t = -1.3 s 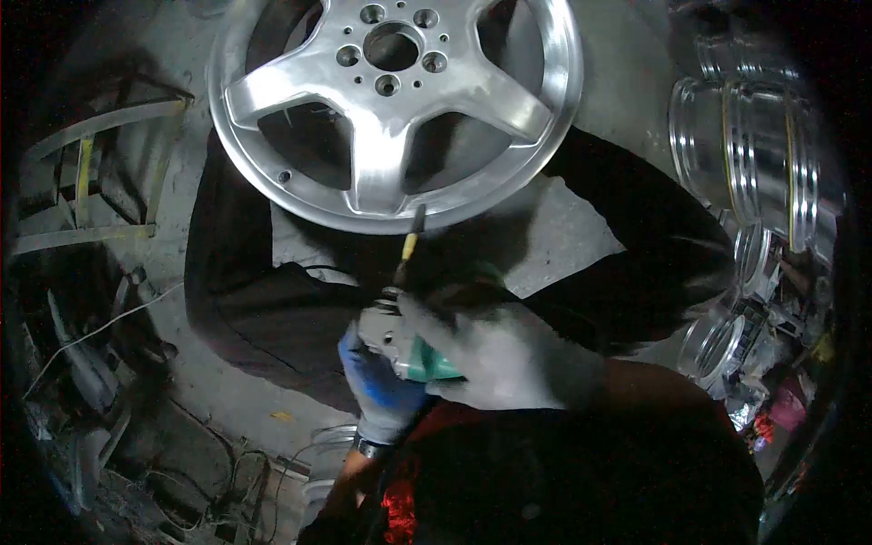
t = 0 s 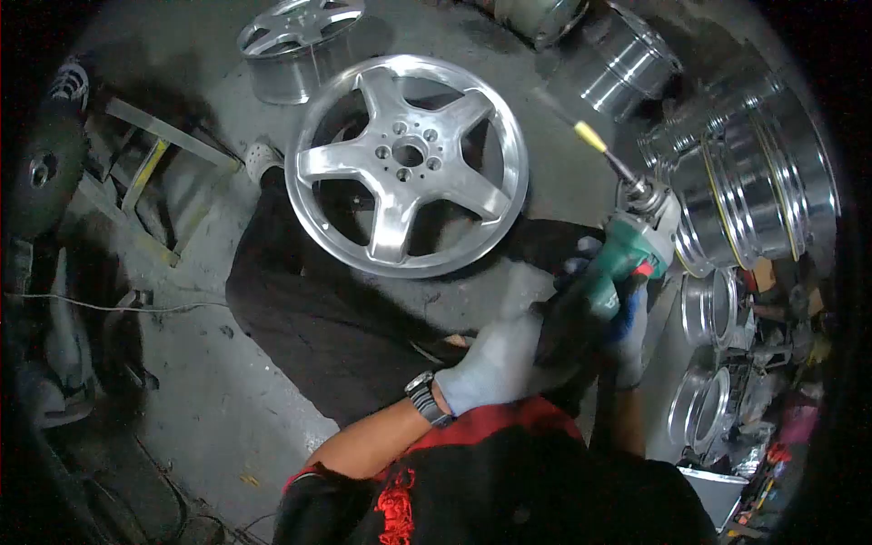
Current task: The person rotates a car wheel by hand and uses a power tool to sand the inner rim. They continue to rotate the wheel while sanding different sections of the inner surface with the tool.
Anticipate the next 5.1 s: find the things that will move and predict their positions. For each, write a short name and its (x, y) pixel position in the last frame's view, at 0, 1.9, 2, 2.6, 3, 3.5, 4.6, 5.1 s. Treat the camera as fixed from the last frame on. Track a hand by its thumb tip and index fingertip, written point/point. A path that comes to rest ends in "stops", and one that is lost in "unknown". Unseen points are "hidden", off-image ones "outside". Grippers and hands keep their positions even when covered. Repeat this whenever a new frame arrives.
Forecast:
silver five-spoke car wheel: (409, 155) (406, 181) (407, 180) (404, 178) (420, 152) stops
green angle grinder with sanding bit: (610, 270) (550, 187) (553, 182) (548, 132) (611, 167) (584, 222) (558, 256) (576, 224)
left hand: (568, 363)/(555, 310) (307, 150)/(299, 155) (308, 157)/(301, 162) (324, 210)/(324, 212) (352, 154)/(332, 143) (555, 302)/(531, 258) (571, 214)/(569, 223) (580, 171)/(588, 203)
right hand: (629, 265)/(595, 237) (558, 171)/(545, 171) (556, 168)/(551, 168) (557, 111)/(546, 115) (640, 154)/(610, 142) (609, 199)/(581, 190) (584, 221)/(569, 215) (610, 203)/(585, 193)

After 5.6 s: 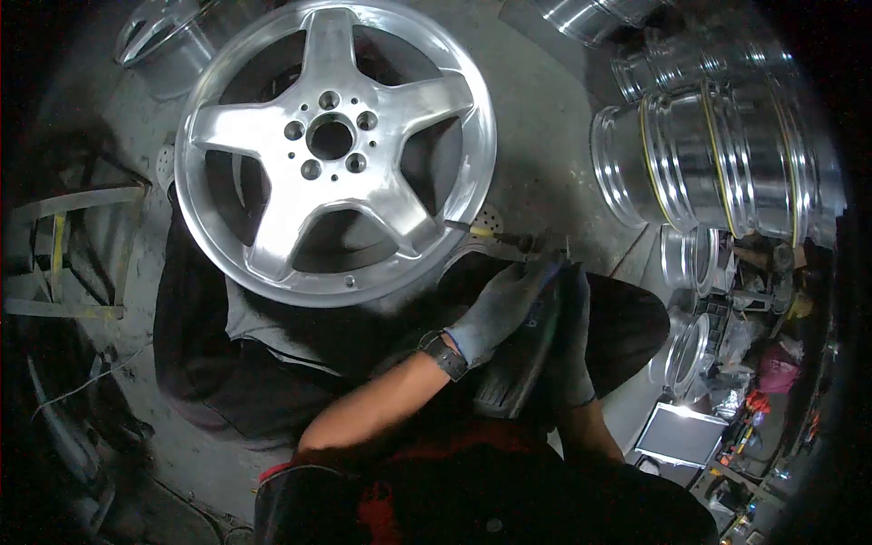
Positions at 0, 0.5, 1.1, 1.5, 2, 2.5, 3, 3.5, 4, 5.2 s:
green angle grinder with sanding bit: (537, 322) (558, 248) (556, 280) (566, 263) (574, 256) (562, 281) (558, 295) (558, 283) (553, 291) (555, 230)
left hand: (548, 270)/(557, 255) (565, 211)/(568, 191) (546, 232)/(555, 224) (576, 219)/(574, 202) (576, 196)/(575, 214) (554, 230)/(567, 228) (547, 250)/(556, 244) (563, 242)/(567, 234) (548, 246)/(555, 237) (557, 199)/(561, 181)
right hand: (588, 271)/(547, 252) (601, 199)/(566, 186) (592, 226)/(558, 218) (604, 211)/(571, 200) (629, 200)/(594, 184) (599, 233)/(559, 222) (594, 247)/(557, 239) (601, 242)/(570, 228) (590, 248)/(561, 239) (587, 192)/(569, 181)

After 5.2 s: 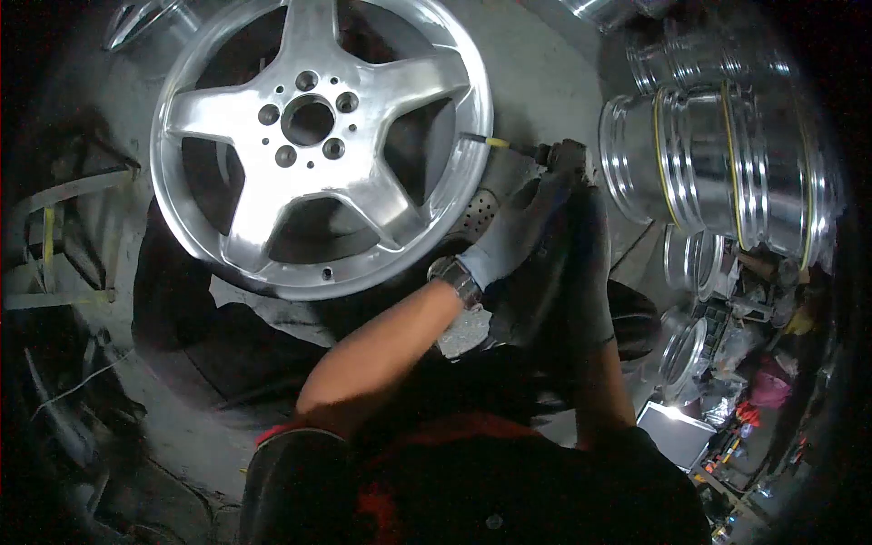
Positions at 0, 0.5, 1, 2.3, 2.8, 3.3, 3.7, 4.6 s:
green angle grinder with sanding bit: (550, 232) (538, 245) (531, 287) (526, 217) (523, 214) (518, 247) (512, 263) (514, 245)
left hand: (556, 198)/(562, 177) (535, 190)/(546, 176) (520, 231)/(542, 218) (501, 182)/(527, 170) (491, 175)/(515, 162) (482, 200)/(509, 191) (484, 225)/(498, 204) (483, 204)/(505, 191)
right hand: (591, 192)/(571, 177) (575, 201)/(556, 184) (546, 232)/(541, 214) (514, 191)/(548, 156) (505, 184)/(542, 149) (507, 220)/(538, 181) (512, 230)/(532, 195) (504, 218)/(541, 183)

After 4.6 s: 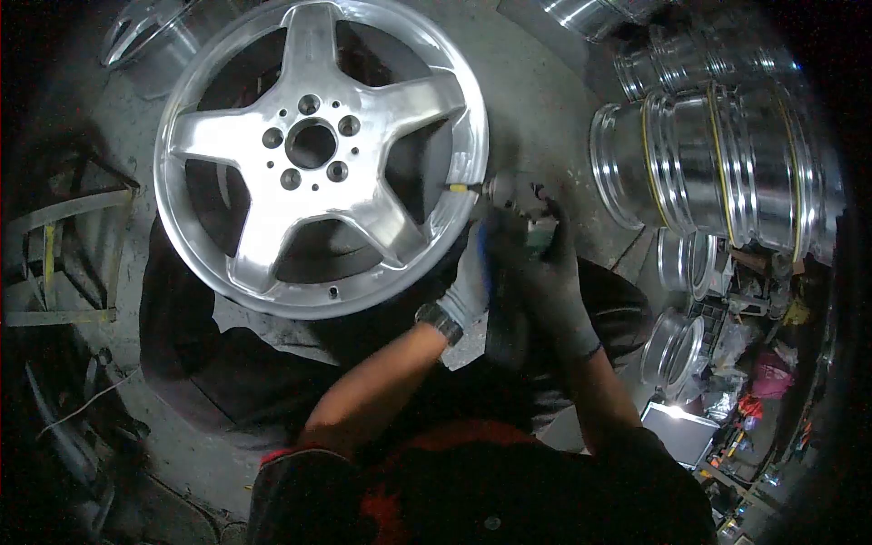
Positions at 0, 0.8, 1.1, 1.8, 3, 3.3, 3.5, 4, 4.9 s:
green angle grinder with sanding bit: (512, 259) (516, 258) (513, 266) (512, 243) (507, 287) (529, 233) (518, 273) (519, 290) (537, 247)
left hand: (481, 221)/(501, 207) (489, 214)/(510, 203) (497, 240)/(501, 218) (492, 188)/(521, 182) (497, 249)/(514, 243) (503, 177)/(532, 175) (509, 242)/(519, 220) (510, 243)/(522, 224) (525, 199)/(536, 181)
right hand: (503, 235)/(536, 199) (510, 232)/(540, 196) (507, 246)/(535, 213) (508, 213)/(536, 183) (503, 261)/(536, 223) (533, 204)/(552, 177) (522, 241)/(545, 212) (529, 249)/(545, 225) (550, 208)/(557, 190)

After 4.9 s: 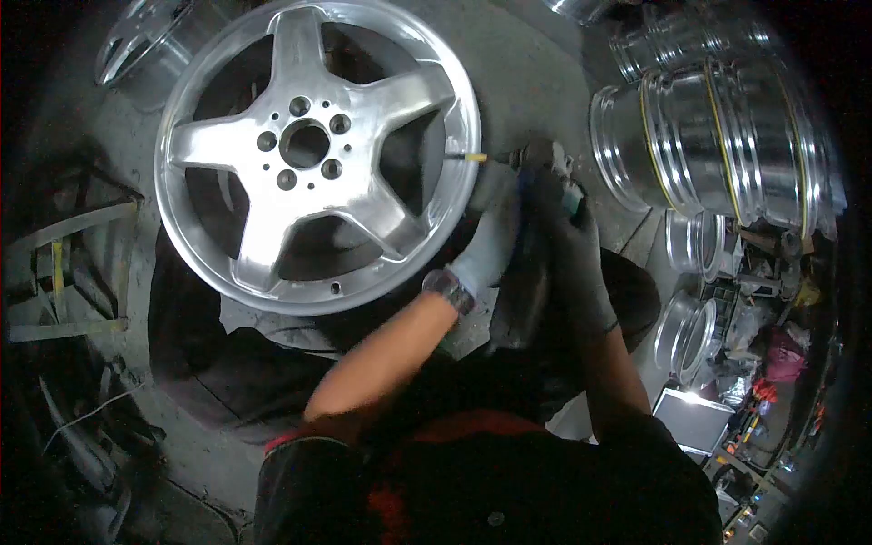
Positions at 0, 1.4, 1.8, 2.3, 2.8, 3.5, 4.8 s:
green angle grinder with sanding bit: (534, 232) (531, 267) (542, 248) (549, 244) (554, 245) (547, 269) (546, 253)
left hand: (518, 183)/(530, 165) (520, 223)/(538, 212) (538, 206)/(542, 186) (536, 207)/(544, 187) (540, 200)/(556, 190) (544, 244)/(548, 215) (540, 215)/(558, 200)
right hand: (544, 190)/(552, 173) (538, 228)/(552, 203) (556, 208)/(556, 193) (561, 211)/(567, 193) (558, 216)/(566, 195) (548, 246)/(571, 210) (560, 221)/(572, 198)

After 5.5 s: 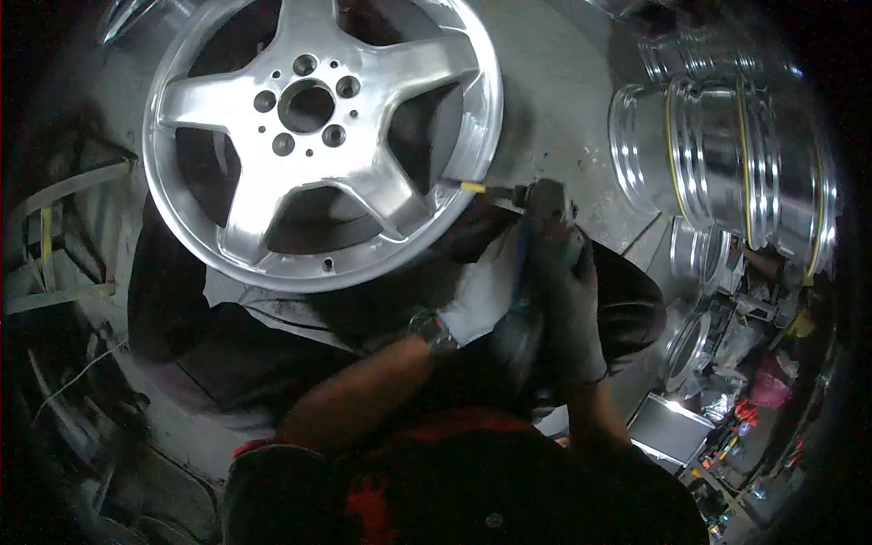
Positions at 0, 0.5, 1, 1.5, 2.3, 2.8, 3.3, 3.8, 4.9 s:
green angle grinder with sanding bit: (534, 275) (526, 264) (517, 262) (514, 271) (537, 217) (544, 218) (537, 222) (531, 220) (527, 239)
left hand: (520, 240)/(529, 216) (510, 216)/(531, 210) (497, 209)/(521, 196) (495, 235)/(514, 208) (513, 165)/(545, 157) (529, 164)/(552, 150) (519, 161)/(546, 154) (504, 166)/(529, 156) (507, 185)/(528, 171)
right hand: (541, 243)/(553, 220) (527, 239)/(550, 210) (508, 240)/(548, 204) (502, 253)/(541, 216) (535, 185)/(563, 158) (548, 185)/(569, 162) (541, 182)/(567, 161) (526, 189)/(555, 162) (529, 201)/(552, 178)

